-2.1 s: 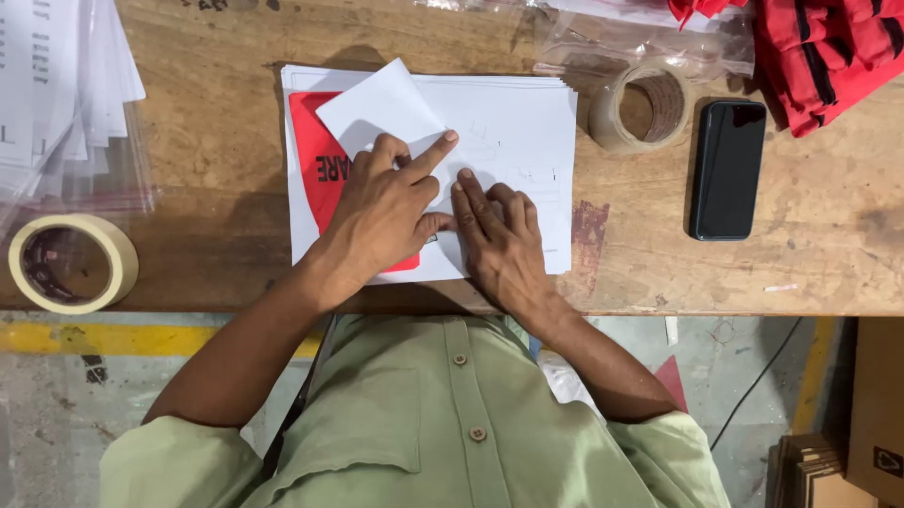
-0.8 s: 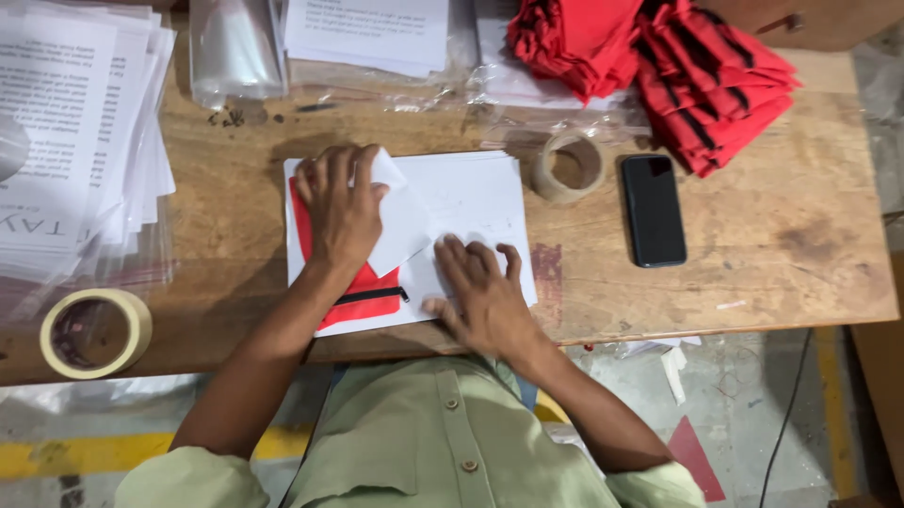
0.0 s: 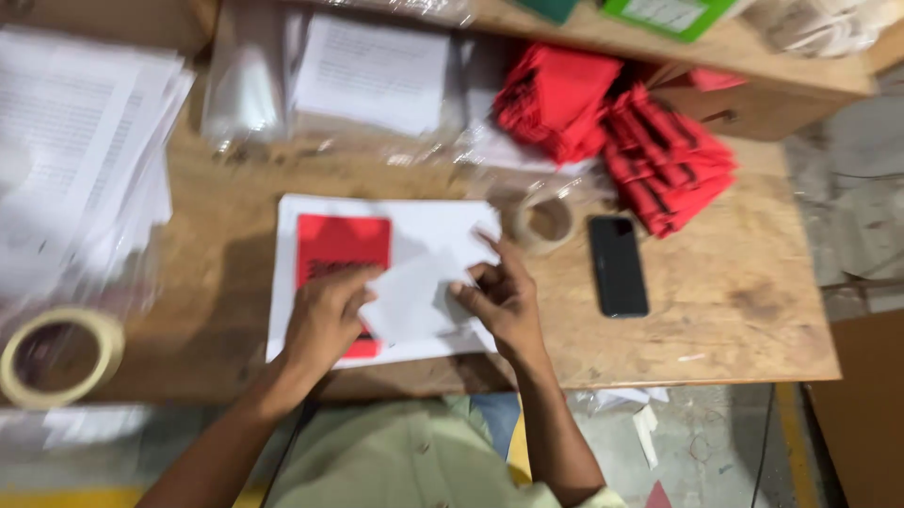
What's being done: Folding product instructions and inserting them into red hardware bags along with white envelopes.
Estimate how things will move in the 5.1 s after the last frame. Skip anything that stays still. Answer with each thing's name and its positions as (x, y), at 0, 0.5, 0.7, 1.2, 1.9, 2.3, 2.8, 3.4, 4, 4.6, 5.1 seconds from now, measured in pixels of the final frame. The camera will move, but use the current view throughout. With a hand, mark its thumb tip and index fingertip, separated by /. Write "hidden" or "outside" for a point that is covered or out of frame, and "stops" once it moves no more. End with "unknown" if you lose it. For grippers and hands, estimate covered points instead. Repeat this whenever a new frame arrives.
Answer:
folded white paper: (421, 296) (439, 244) (469, 211) (432, 269) (488, 247) (483, 253) (476, 250) (462, 271) (455, 280) (474, 256) (485, 244)
red hardware zip bag: (342, 268) (346, 226) (334, 217) (413, 190) (436, 177) (419, 179) (449, 186) (427, 204) (420, 200) (430, 193) (439, 209)
left hand: (365, 301)/(377, 270) (373, 303)/(376, 269) (347, 240)/(338, 220) (427, 235)/(435, 232) (461, 234)/(457, 223) (463, 228)/(465, 226) (397, 263)/(397, 264) (437, 266)/(429, 264) (452, 255)/(453, 248) (458, 262)/(458, 250) (406, 278)/(405, 267)
right hand: (455, 292)/(482, 232) (479, 240)/(486, 212) (493, 238)/(480, 223) (435, 249)/(430, 243) (486, 221)/(486, 212) (490, 218)/(488, 215) (496, 227)/(494, 234) (478, 250)/(473, 244) (461, 261)/(460, 252) (467, 259)/(464, 262) (489, 246)/(487, 253)

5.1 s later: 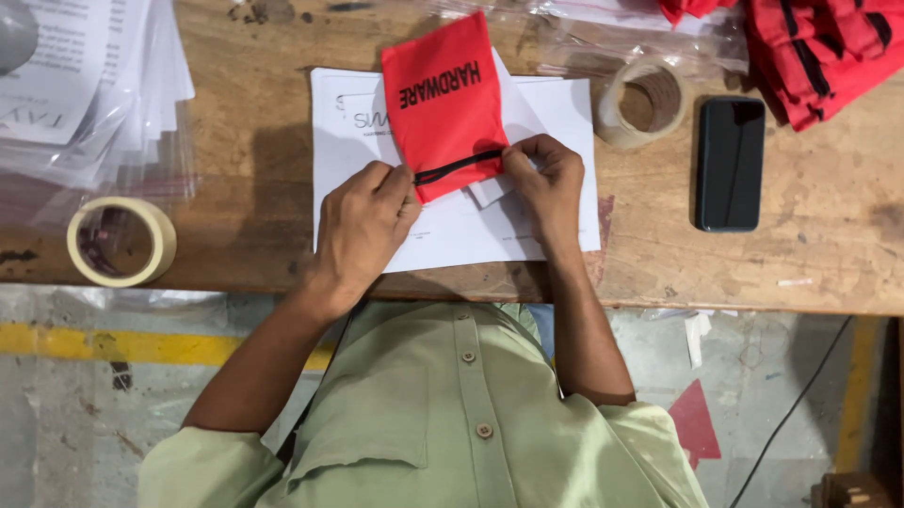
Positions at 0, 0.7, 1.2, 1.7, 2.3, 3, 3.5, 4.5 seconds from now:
folded white paper: (506, 148) (526, 116) stops
red hardware zip bag: (444, 106) (424, 108) (423, 114) (422, 114) (431, 101) (440, 105) (447, 108) (439, 109)
left hand: (406, 190)/(405, 177) (450, 160)/(452, 149) (430, 171)/(424, 154) (430, 196)/(403, 152) (442, 177)/(427, 149) (450, 175)/(434, 160) (451, 176)/(437, 161) (450, 178)/(443, 157)
right hand: (510, 151)/(508, 159) (541, 164)/(550, 136) (480, 160)/(477, 153) (468, 159)/(469, 151) (471, 171)/(467, 155) (475, 175)/(473, 162) stops

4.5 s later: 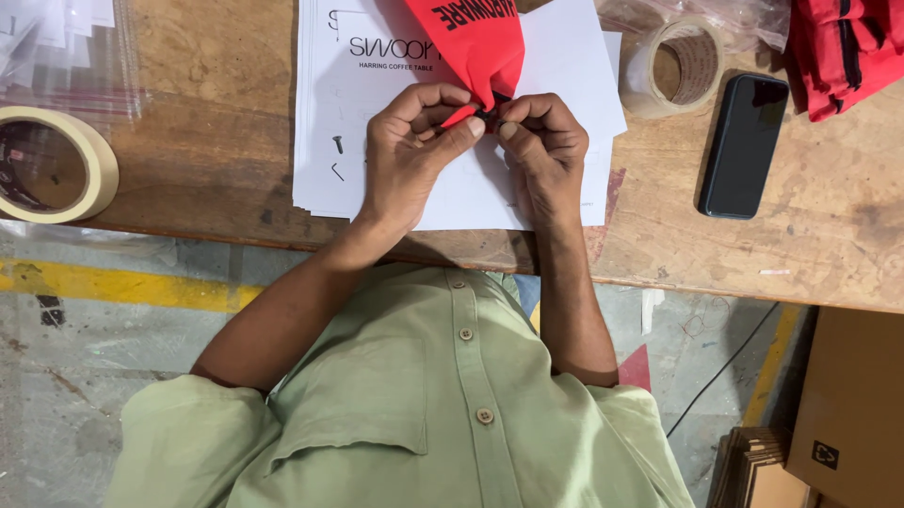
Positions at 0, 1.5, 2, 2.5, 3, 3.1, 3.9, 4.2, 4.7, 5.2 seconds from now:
left hand: (476, 128)/(469, 100) (482, 129)/(482, 105) (484, 131)/(484, 109) (484, 131)/(486, 109) (490, 132)/(489, 112) (488, 131)/(488, 112) stops

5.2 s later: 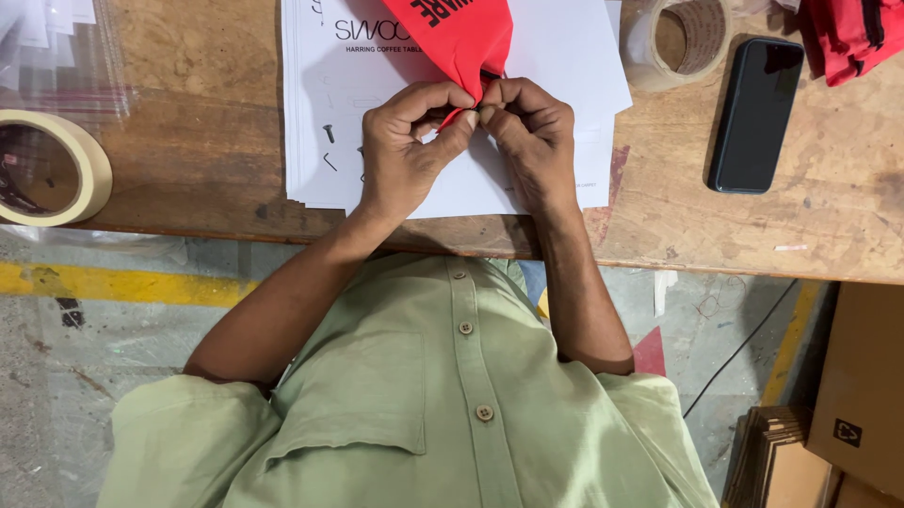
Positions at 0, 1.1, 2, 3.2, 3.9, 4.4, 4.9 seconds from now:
red hardware zip bag: (458, 28) (462, 25) (463, 32) (443, 28) (444, 27) (437, 15) (436, 8)
left hand: (469, 116)/(469, 100) (459, 116)/(436, 84) (450, 109)/(422, 96) (409, 95)/(403, 82) (393, 107)/(397, 96) (434, 90)/(427, 76) (430, 74)/(423, 74)
right hand: (488, 113)/(481, 106) (483, 105)/(482, 98) (479, 105)/(477, 103) (505, 72)/(497, 74) (496, 79)/(487, 78) (529, 206)/(525, 206) (599, 147)/(630, 123)

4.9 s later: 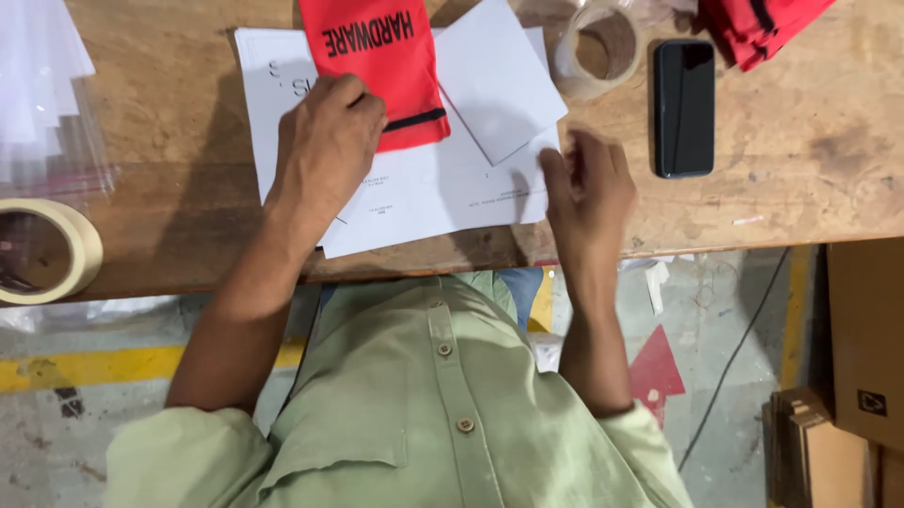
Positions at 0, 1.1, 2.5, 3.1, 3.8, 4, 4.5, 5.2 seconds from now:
folded white paper: (497, 82) (499, 70) (442, 184) (454, 168) (447, 181) (450, 189) (428, 162) (447, 161)
red hardware zip bag: (376, 59) (382, 32) (360, 63) (363, 55) (329, 76) (352, 71) (314, 37) (353, 69)
left hand: (380, 116)/(374, 116) (384, 109)/(372, 100) (384, 146)/(399, 130) (386, 161)/(396, 136) (429, 113)/(435, 102) (445, 136)/(450, 118) (395, 140)/(399, 110) (426, 146)/(438, 120)
right hand: (544, 157)/(569, 131) (456, 161)/(528, 96) (475, 183)/(466, 163) (491, 163)/(482, 141) (467, 169)/(460, 160) (459, 170)/(454, 161) (461, 164)/(462, 179) (444, 154)/(441, 169)

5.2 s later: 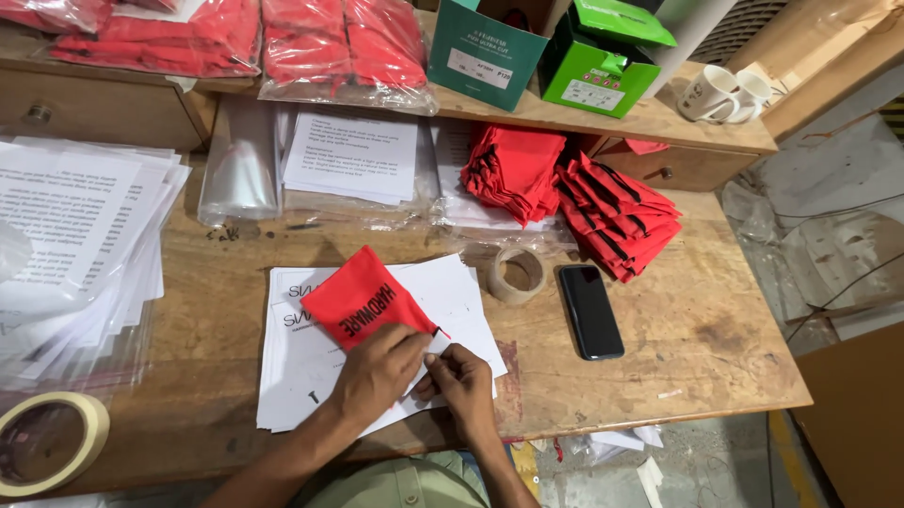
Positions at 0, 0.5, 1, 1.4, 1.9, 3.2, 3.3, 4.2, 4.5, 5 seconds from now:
red hardware zip bag: (367, 303) (387, 327) (391, 325) (609, 233) (613, 212) (645, 215) stops
red hardware zip bag: hidden hidden hidden hidden hidden (408, 228) (323, 269) (256, 355) stops
left hand: (414, 348)/(422, 329) (430, 356)/(431, 343) (413, 358)/(419, 342) (405, 354)/(412, 337) (410, 359)/(413, 343) (382, 349)/(377, 331) (351, 364)/(348, 362) (353, 344)/(346, 324) stops
right hand: (428, 356)/(427, 369) (423, 385)/(428, 370) (460, 339)/(473, 334) (634, 286)/(631, 269) (662, 188)/(673, 188) (450, 207)/(443, 212) (404, 257)/(400, 253) (390, 196)/(389, 172) (386, 197)/(394, 173) (389, 184)/(391, 183)

